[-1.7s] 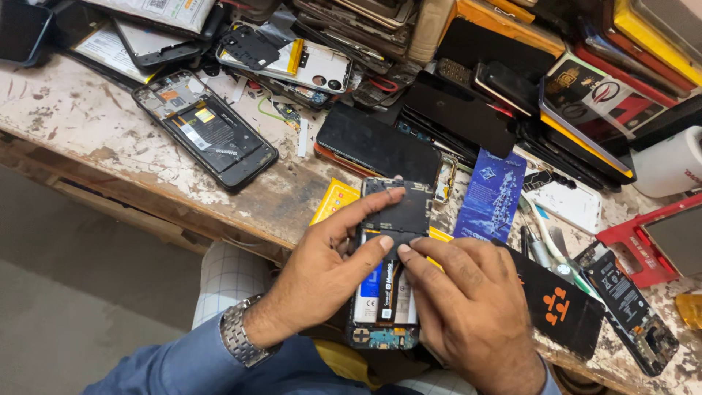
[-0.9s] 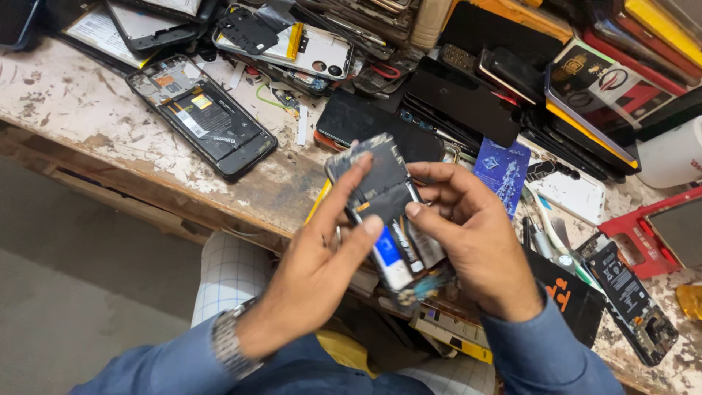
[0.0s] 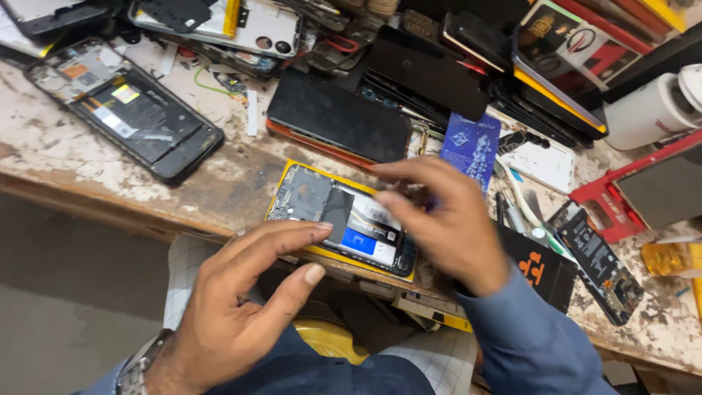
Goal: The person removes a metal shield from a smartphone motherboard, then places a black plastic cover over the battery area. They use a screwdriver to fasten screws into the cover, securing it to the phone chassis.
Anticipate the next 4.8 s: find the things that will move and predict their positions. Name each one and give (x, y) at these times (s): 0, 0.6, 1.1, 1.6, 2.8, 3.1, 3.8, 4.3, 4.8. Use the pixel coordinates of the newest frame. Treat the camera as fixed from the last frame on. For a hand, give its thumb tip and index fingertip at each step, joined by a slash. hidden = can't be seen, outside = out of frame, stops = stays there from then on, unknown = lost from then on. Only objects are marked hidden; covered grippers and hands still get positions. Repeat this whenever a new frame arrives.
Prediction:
black card with orange print: (532, 269) (532, 269) (505, 258) (519, 261) stops
small black plastic cover: (511, 142) (511, 142) (511, 142) (493, 146) (533, 142) (442, 225) (450, 231) (411, 239) (412, 245)
left hand: (312, 276)/(321, 237) (382, 285)/(388, 241) (380, 292)/(386, 249) (352, 283)/(358, 232) (356, 246)/(360, 214) (420, 224)/(421, 197) (407, 212)/(416, 187) (381, 246)/(390, 215) (390, 270)/(403, 218)
right hand: (385, 197)/(383, 171) (424, 258)/(406, 229) (500, 233)/(494, 214) (506, 155)/(499, 139) (531, 149)/(534, 138) (457, 239)/(449, 218) (467, 267)/(477, 258) (394, 273)/(403, 265) (414, 281)/(419, 260)

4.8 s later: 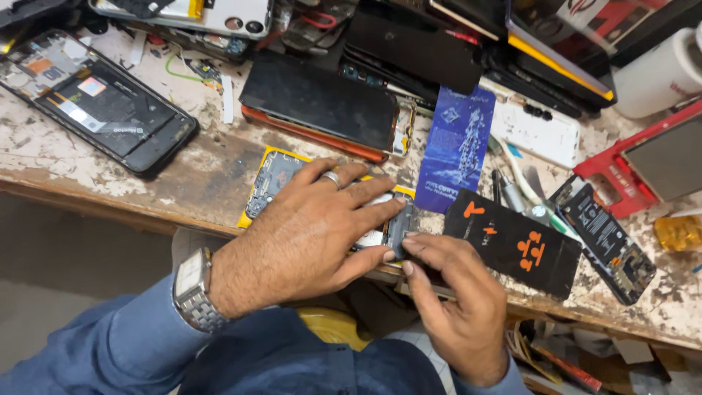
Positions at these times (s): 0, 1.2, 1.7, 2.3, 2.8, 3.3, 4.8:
left hand: (382, 256)/(395, 202) (371, 252)/(396, 211) (373, 255)/(391, 166) (374, 255)/(390, 175) (300, 252)/(311, 197) (291, 250)/(296, 204) (254, 229)/(249, 209)
right hand: (410, 266)/(413, 245) (393, 284)/(393, 258) (382, 276)/(407, 214) (398, 282)/(425, 228) (401, 285)/(412, 252) (383, 282)/(397, 248) (554, 130)/(554, 110)

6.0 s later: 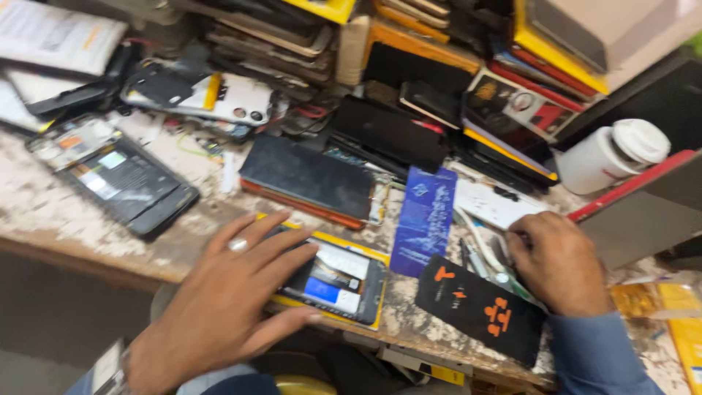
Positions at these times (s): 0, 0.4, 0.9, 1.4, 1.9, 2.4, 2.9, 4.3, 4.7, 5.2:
white phone back cover: (499, 205) (499, 205) (511, 206) (502, 216) (522, 244) (395, 283) stops
small grey precision screwdriver: (476, 262) (476, 262) (476, 262) (476, 262) (476, 262) (476, 262) (478, 266) (520, 229) (454, 302) (456, 299)
left hand: (312, 315)/(307, 250) (336, 326)/(342, 242) (289, 315)/(293, 233) (285, 314)/(287, 230) (288, 318)/(291, 231) (265, 314)/(274, 229) (266, 315)/(273, 228) (279, 320)/(285, 230) (275, 309)/(270, 221) (294, 310)/(289, 264)
right hand: (510, 237)/(517, 234) (516, 238)/(520, 233) (531, 248)/(535, 241) (515, 260)/(520, 254) (534, 293)/(543, 288) (422, 342)/(424, 327) (470, 291)/(476, 281) (512, 222)/(518, 216) (453, 319)/(455, 303) (459, 316)/(459, 299)

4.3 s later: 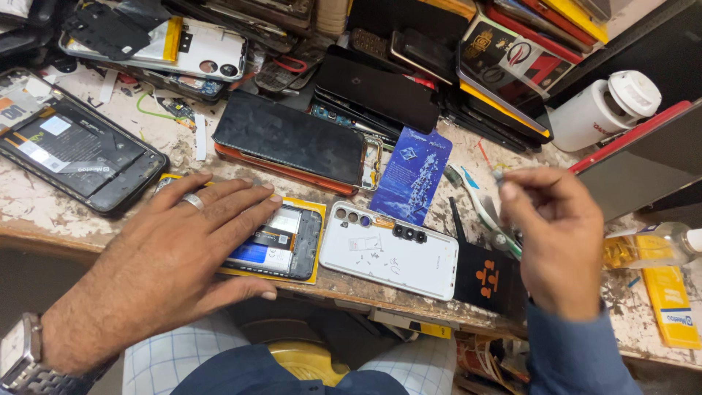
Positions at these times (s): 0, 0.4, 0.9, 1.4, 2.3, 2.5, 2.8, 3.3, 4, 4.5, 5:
small grey precision screwdriver: (516, 189) (454, 267) (457, 262) (456, 269) (447, 287) (444, 291) (443, 294) (472, 312) (394, 223) (376, 224) (361, 207)
left hand: (270, 294)/(270, 200) (265, 282)/(252, 191) (286, 284)/(277, 236) (328, 313)/(334, 294) (379, 259)/(390, 256) (378, 267)/(387, 263) (374, 270)/(388, 263) (380, 290)/(398, 281) (327, 302)/(319, 245) (328, 299)/(322, 244) (326, 296)/(322, 247)
right hand: (505, 183)/(510, 176) (447, 281)/(448, 266) (452, 278)/(451, 262) (446, 281)/(448, 266) (440, 299)/(452, 292) (443, 307)/(452, 298) (442, 307)/(457, 304) (472, 326)/(475, 300) (390, 235)/(397, 214) (373, 235)/(372, 215) (355, 219)/(349, 197)

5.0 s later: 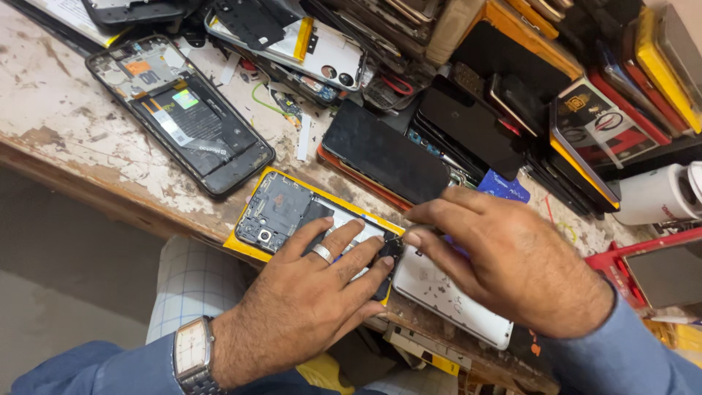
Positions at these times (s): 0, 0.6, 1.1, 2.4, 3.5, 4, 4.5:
small grey precision screwdriver: (422, 233) (412, 231) (408, 238) (399, 233) (470, 215) (484, 313) (490, 322)
left hand: (377, 314)/(382, 265) (378, 314)/(384, 264) (375, 311)/(380, 262) (372, 311)/(380, 261) (370, 308)/(378, 258) (363, 309)/(374, 258) (371, 308)/(384, 256)
right hand: (422, 245)/(417, 222) (416, 247)/(412, 222) (422, 253)/(413, 233) (412, 241)/(432, 223) (459, 224)/(463, 202) (490, 318)/(498, 311) (499, 325)/(507, 318)

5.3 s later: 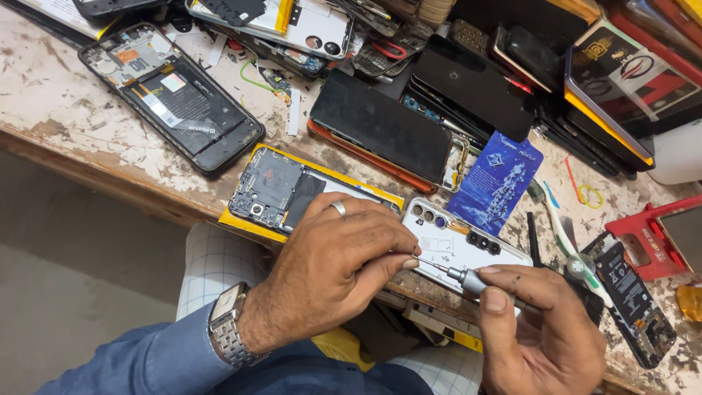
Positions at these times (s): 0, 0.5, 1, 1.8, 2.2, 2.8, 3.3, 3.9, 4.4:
small grey precision screwdriver: (480, 284) (474, 284) (465, 282) (447, 286) (437, 281) (431, 263) (423, 261) (414, 262) (416, 258)
left hand: (407, 264)/(408, 252) (402, 265)/(401, 251) (399, 263)/(397, 252) (375, 264)/(385, 240) stops
right hand: (492, 285)/(497, 276) (485, 288)/(493, 280) (473, 287)/(483, 281) (453, 303)/(458, 289) (439, 300)/(439, 281) (460, 291)/(479, 265) (439, 294)/(441, 253) (431, 293)/(412, 249) (438, 285)/(453, 257)

